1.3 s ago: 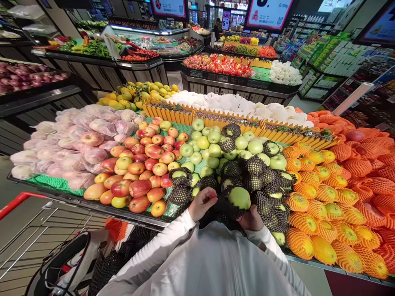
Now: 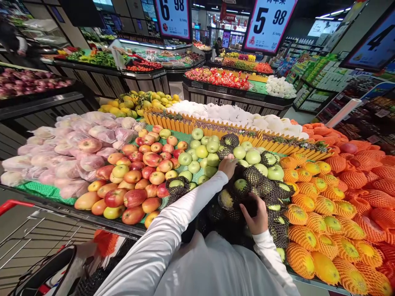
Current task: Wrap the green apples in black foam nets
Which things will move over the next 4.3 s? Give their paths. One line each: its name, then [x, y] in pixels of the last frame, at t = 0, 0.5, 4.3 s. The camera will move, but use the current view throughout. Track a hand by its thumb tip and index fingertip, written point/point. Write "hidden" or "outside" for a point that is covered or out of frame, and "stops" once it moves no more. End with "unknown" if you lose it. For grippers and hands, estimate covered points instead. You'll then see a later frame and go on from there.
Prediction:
left hand: [237, 166]/[238, 166] [212, 179]/[209, 179] [217, 200]/[223, 203]
right hand: [242, 205]/[252, 192] [242, 205]/[243, 196] [219, 235]/[233, 206]

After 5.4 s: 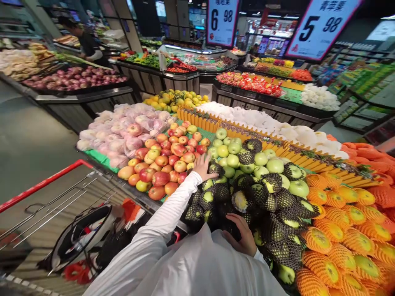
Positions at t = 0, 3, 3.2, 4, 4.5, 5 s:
bunch of black foam nets: [116, 245] hidden [227, 230] [245, 229] [250, 233] [241, 220]
right hand: [226, 231]/[226, 217] [221, 245]/[219, 237] [229, 253]/[245, 224] [265, 229]/[266, 232] [278, 244]/[274, 237] [247, 234]/[251, 231]

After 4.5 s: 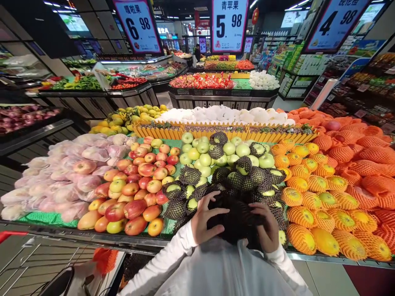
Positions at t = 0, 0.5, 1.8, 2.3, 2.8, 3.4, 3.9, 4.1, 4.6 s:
green apple: [189, 175] [189, 175] [222, 160] stops
black foam net: [189, 175] [189, 175] [222, 160] stops
bunch of black foam nets: [235, 219] [220, 210] [205, 215] stops
green apple: hidden hidden hidden [179, 178] [177, 169] [215, 211] [213, 210] [212, 210] [202, 210]
black foam net: hidden hidden [257, 205] [255, 208] [256, 201] [225, 219] [216, 207] [212, 201] [207, 220]
left hand: [227, 231]/[230, 211] [221, 219]/[221, 216] [230, 167]/[220, 157] [189, 180]/[183, 173] [178, 170]/[176, 167] [217, 211]/[224, 203] unknown
right hand: [257, 218]/[252, 213] [231, 222]/[233, 217] [252, 205]/[257, 207] [256, 204]/[258, 206] [260, 205]/[260, 203] [223, 215]/[225, 215] [217, 196]/[218, 198] [220, 193]/[219, 195] [226, 206]/[230, 196]

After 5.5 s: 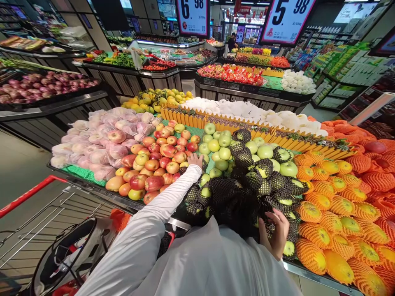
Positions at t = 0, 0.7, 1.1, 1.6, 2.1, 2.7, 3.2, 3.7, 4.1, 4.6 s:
green apple: hidden hidden hidden [206, 179] [200, 163] [228, 204] [225, 203] [221, 201] [226, 199] [236, 201]
black foam net: hidden hidden hidden hidden hidden [250, 221] [250, 226] [248, 226] [246, 230] [236, 232]
left hand: [206, 172]/[204, 157] [211, 179]/[216, 170] [209, 179]/[213, 171] [203, 185]/[210, 175] [204, 168]/[207, 160] [225, 210]/[233, 200] unknown
right hand: [260, 220]/[265, 215] [225, 218]/[228, 212] [240, 221]/[241, 217] [257, 216]/[256, 214] [248, 204]/[252, 199] [253, 211]/[253, 209] [248, 210]/[243, 199] [258, 212]/[253, 213] [271, 215]/[266, 216] [245, 248]/[241, 251]

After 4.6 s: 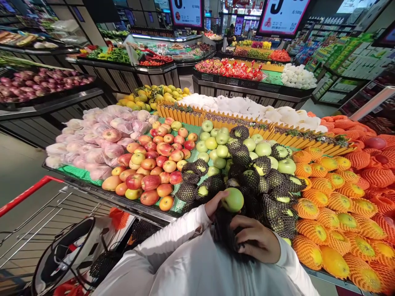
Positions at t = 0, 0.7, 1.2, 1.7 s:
green apple: [233, 200] [222, 202] [232, 204] [233, 206]
black foam net: [231, 232] [247, 232] [245, 219] [233, 208]
left hand: [228, 192]/[240, 204] [220, 181]/[233, 202] [229, 213]/[243, 198] [224, 191]/[237, 198]
right hand: [239, 249]/[235, 252] [248, 211]/[244, 208] [244, 199]/[244, 198] [245, 214]/[240, 187]

